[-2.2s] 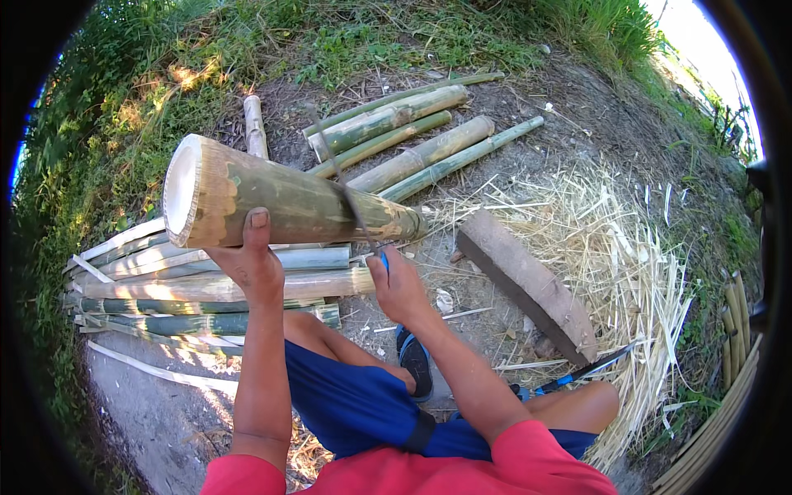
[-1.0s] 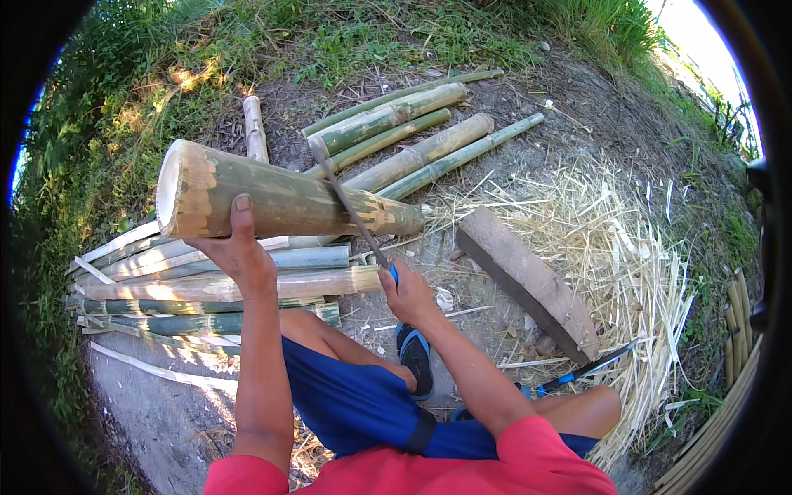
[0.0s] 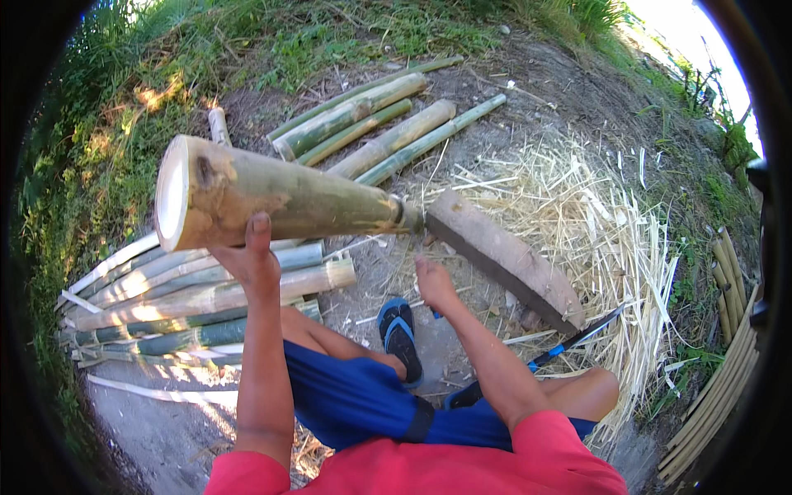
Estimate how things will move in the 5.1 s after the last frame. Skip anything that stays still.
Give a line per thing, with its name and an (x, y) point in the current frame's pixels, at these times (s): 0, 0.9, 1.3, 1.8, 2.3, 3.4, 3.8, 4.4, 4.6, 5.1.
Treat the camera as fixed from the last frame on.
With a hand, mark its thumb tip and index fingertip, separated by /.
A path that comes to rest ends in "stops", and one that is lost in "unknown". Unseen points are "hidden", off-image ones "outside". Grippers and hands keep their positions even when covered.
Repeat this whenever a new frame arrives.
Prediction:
thick greenish bamboo section with trimmed rim: (285, 200) (281, 208) (279, 209) (280, 202) (278, 197) (291, 204) (290, 207) (287, 206) (287, 208) (275, 219)
machete with blue handle: (415, 241) (402, 231) (402, 237) (401, 244) (402, 244) (426, 261) (404, 260) (397, 245) (311, 238) (346, 250)
left hand: (258, 214)/(205, 200) (253, 207)/(189, 212) (250, 206)/(189, 219) (258, 196)/(194, 217) (234, 201)/(184, 212) (274, 213)/(212, 186) (266, 208)/(202, 198) (263, 194)/(194, 207) (257, 196)/(196, 219) (226, 204)/(180, 237)
right hand: (410, 253)/(412, 265) (404, 246)/(410, 259) (401, 256)/(403, 267) (408, 268)/(413, 274) (402, 273)/(405, 282) (423, 280)/(420, 291) (399, 273)/(401, 280) (402, 260)/(409, 267) (367, 295)/(375, 290) (358, 284)/(371, 280)

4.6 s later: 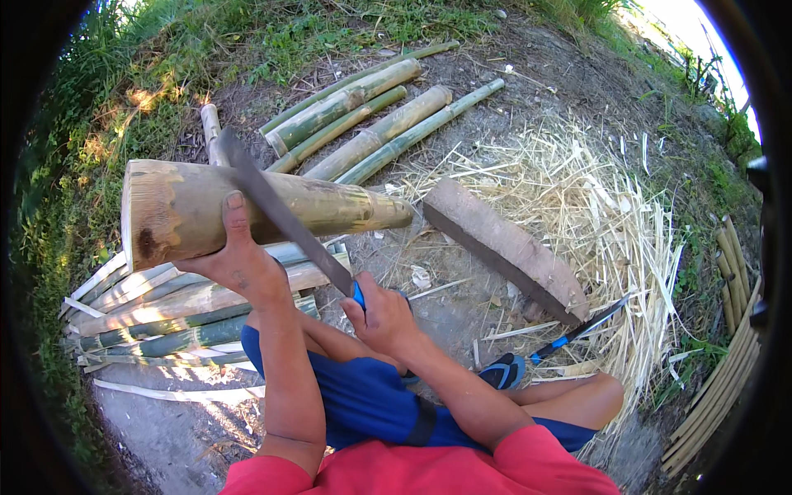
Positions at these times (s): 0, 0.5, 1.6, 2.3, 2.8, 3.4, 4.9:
thick greenish bamboo section with trimmed rim: (267, 208) (259, 219) (271, 219) (271, 210) (262, 198) (263, 202) (277, 195)
machete with blue handle: (301, 235) (337, 246) (387, 250) (429, 257) (381, 220) (342, 230) (399, 236)
left hand: (233, 198)/(178, 225) (206, 208)/(165, 243) (223, 249)/(194, 218) (244, 241)/(217, 199) (248, 219)/(206, 189) (245, 217)/(204, 198) (260, 227)/(233, 182)
right hand: (360, 292)/(369, 286) (351, 281)/(366, 275) (398, 274)/(404, 276) (425, 263)/(428, 278) (388, 263)/(395, 272) (377, 275)/(382, 281) (396, 260)/(406, 263)

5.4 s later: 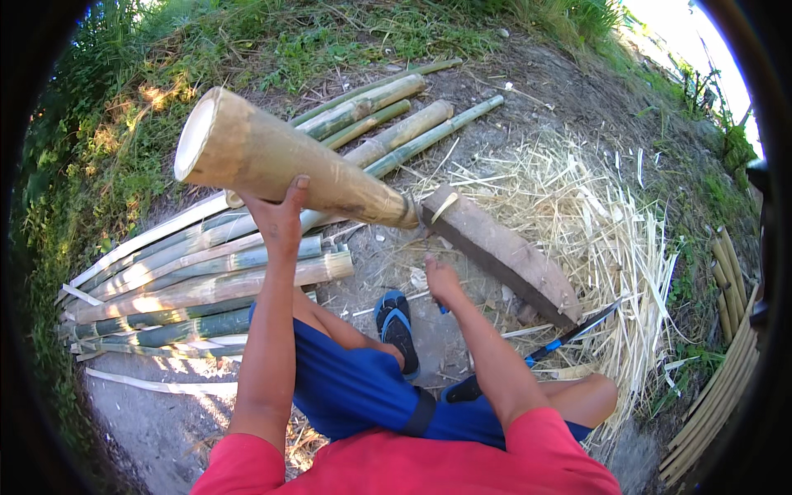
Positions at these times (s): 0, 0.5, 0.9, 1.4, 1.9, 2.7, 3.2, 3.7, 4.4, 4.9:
thick greenish bamboo section with trimmed rim: (297, 170) (287, 188) (285, 181) (288, 179) (285, 195) (326, 215) (244, 161) (246, 135) stops
thick tan hollow bamboo section: (398, 134) (398, 134) (398, 134) (398, 134) (398, 134) (398, 134) (398, 134) (398, 134) (371, 147) (385, 160)
machete with blue handle: (424, 241) (416, 244) (350, 210) (427, 267) (432, 280) (425, 272) stops
left hand: (299, 179)/(245, 162) (288, 197)/(250, 175) (279, 210)/(267, 177) (300, 180)/(279, 175) (297, 200)/(291, 194) (283, 189)/(292, 198) (254, 184)/(248, 186) (307, 219)/(303, 215) (320, 192)/(307, 200) (356, 213)/(349, 194)
right hand: (426, 256)/(425, 273) (414, 263)/(416, 275) (391, 255)/(398, 258) (434, 308)/(448, 311) (440, 316)/(455, 305) (424, 287)/(412, 295) (280, 232)/(282, 221) (372, 259)/(370, 263) (374, 244)/(371, 251) (416, 161)/(383, 164)

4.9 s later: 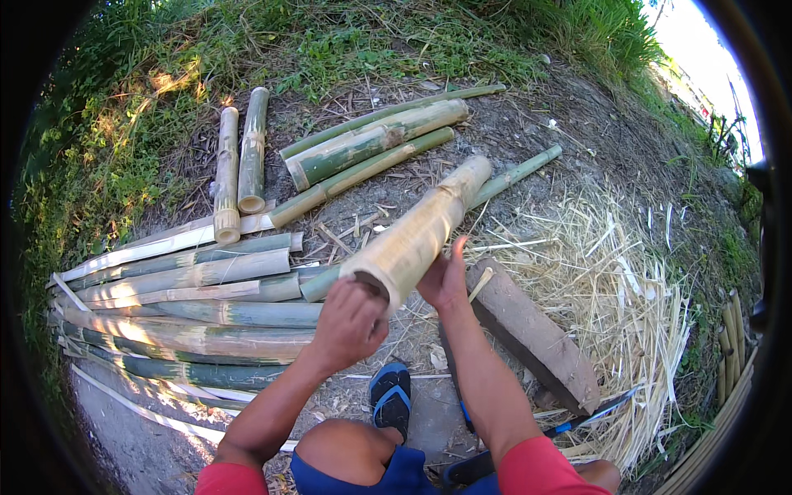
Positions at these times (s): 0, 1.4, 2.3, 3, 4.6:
thick tan hollow bamboo section: (424, 229) (356, 217) (403, 230) (428, 240) (428, 260)
machete with blue handle: (455, 377) (458, 370) (652, 310) (497, 329) (525, 322)
left hand: (385, 317)/(380, 295) (367, 256)/(258, 173) (458, 353)/(335, 237) (491, 364)/(359, 255) (489, 383)/(377, 290)
right hand: (464, 237)/(420, 231) (459, 416)/(475, 404) (550, 393)/(573, 366) (487, 342)/(503, 328) (500, 353)/(519, 343)

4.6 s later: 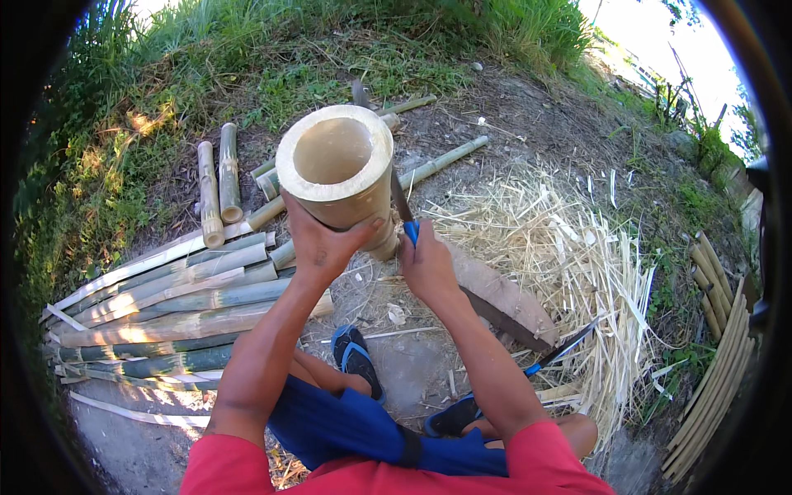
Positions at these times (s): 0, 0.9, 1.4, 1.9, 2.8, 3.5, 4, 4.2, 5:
thick tan hollow bamboo section: (354, 198) (347, 191) (347, 199) (320, 190) (278, 181) (249, 206) (270, 196) (285, 196) (319, 200)
machete with blue handle: (398, 194) (390, 152) (400, 127) (354, 159) (368, 250) (375, 255) (369, 213) (355, 143) (364, 191)
left hand: (375, 219)/(307, 168) (366, 217)/(299, 170) (369, 219)/(303, 173) (338, 225)/(300, 190) (256, 178)/(216, 160) (204, 194)/(181, 185) (264, 217)/(236, 183) (297, 230)/(268, 189) (333, 237)/(307, 190)
right hand: (405, 239)/(419, 232) (402, 231)/(417, 222) (402, 234)/(417, 224) (382, 255)/(394, 242) (381, 296)/(389, 280) (398, 296)/(406, 285) (385, 277)/(396, 260) (377, 249)/(390, 223) (383, 248)/(394, 236)

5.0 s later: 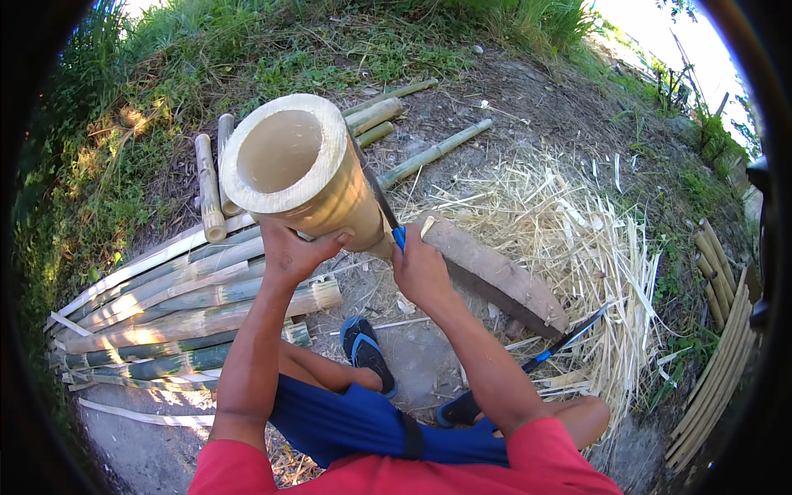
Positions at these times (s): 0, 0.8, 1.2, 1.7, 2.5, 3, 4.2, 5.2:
thick tan hollow bamboo section: (328, 198) (325, 222) (331, 220) (330, 221) (360, 144) (555, 194) (561, 191) (570, 189)
machete with blue handle: (374, 186) (400, 144) (371, 144) (392, 241) (452, 305) (573, 325) (566, 273) (553, 283)
left hand: (345, 237)/(314, 187) (333, 270)/(317, 231) (338, 268)/(333, 237) (330, 269)/(327, 236) (358, 113)/(298, 90) (577, 161)/(490, 120) (578, 182)/(536, 141) (588, 184)/(542, 142)
right hand: (395, 244)/(407, 231) (409, 243)/(422, 228) (402, 256)/(418, 242) (404, 278)/(415, 263) (461, 347)/(470, 342) (541, 357)/(546, 359) (551, 323)/(558, 318) (539, 321)/(547, 318)

